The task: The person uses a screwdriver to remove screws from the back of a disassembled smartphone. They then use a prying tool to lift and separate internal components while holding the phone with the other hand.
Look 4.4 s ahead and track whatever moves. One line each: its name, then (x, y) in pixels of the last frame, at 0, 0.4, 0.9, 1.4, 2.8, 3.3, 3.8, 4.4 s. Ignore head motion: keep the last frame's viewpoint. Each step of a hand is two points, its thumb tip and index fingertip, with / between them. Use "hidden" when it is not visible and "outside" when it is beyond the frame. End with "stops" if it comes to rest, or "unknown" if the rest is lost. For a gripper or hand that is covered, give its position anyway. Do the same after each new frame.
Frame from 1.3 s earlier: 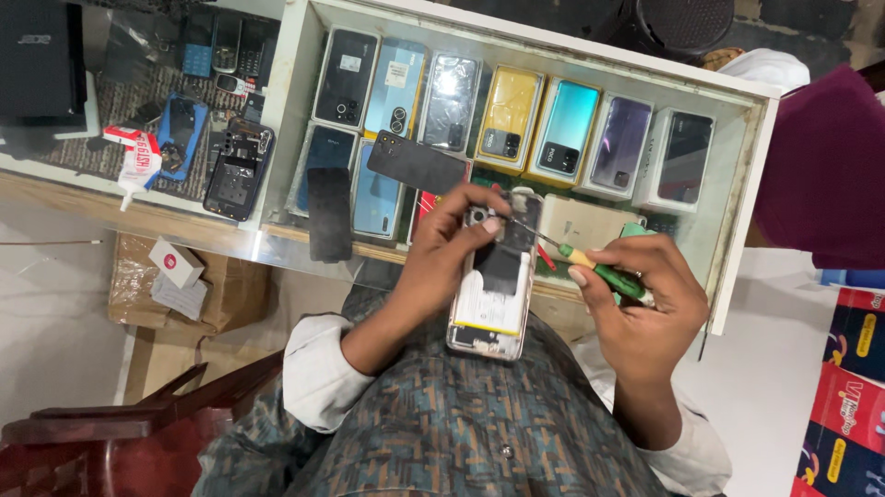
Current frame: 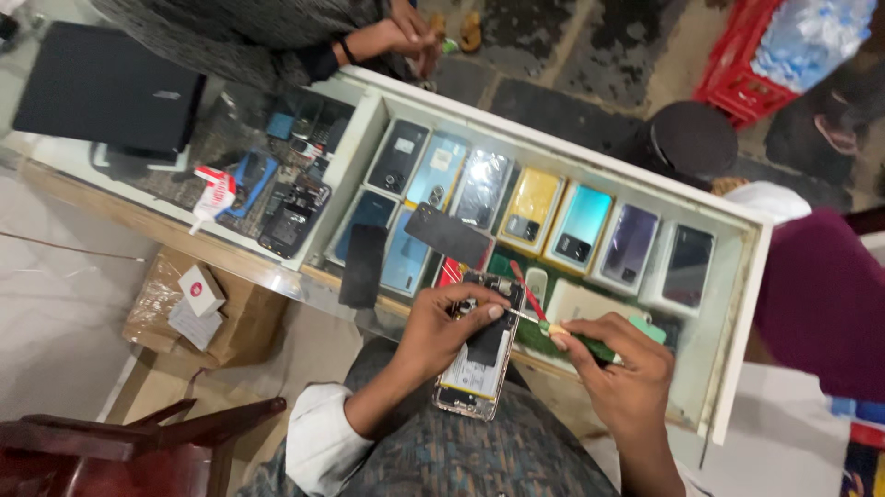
opened smartphone with exposed battery: (477, 347) (471, 347) (431, 315) (343, 280) (321, 200) (318, 196) (328, 201) (334, 210)
green-handled screwdriver: (564, 335) (552, 326) (503, 294) (428, 270) (349, 234) (346, 230) (345, 225) (345, 232)
left hand: (497, 310)/(505, 305) (482, 309)/(488, 304) (442, 272)/(450, 268) (362, 257)/(374, 242) (321, 199)/(326, 204) (315, 199)/(325, 197) (323, 207)/(329, 204) (331, 213)/(336, 211)
right hand: (558, 335)/(568, 320) (544, 324)/(547, 311) (493, 297)/(502, 282) (424, 272)/(434, 265) (348, 236)/(357, 226) (344, 235)/(353, 221) (342, 228)/(351, 219) (346, 227)/(356, 226)

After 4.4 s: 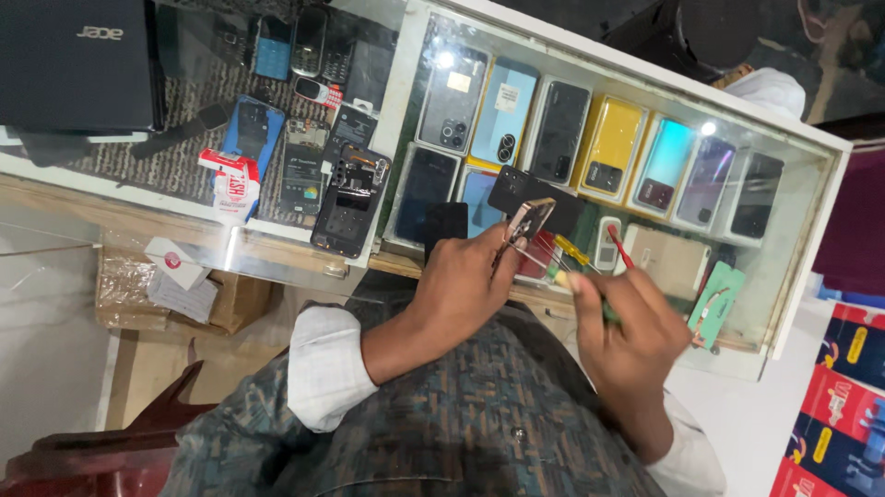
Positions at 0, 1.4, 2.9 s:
opened smartphone with exposed battery: (517, 237) (494, 232) (453, 289)
green-handled screwdriver: (568, 282) (541, 273) hidden
left hand: (519, 244)/(517, 237) (490, 246)/(489, 235) (409, 246)/(474, 246)
right hand: (569, 275)/(584, 273) (544, 268)/(553, 268) (517, 181)/(513, 163)

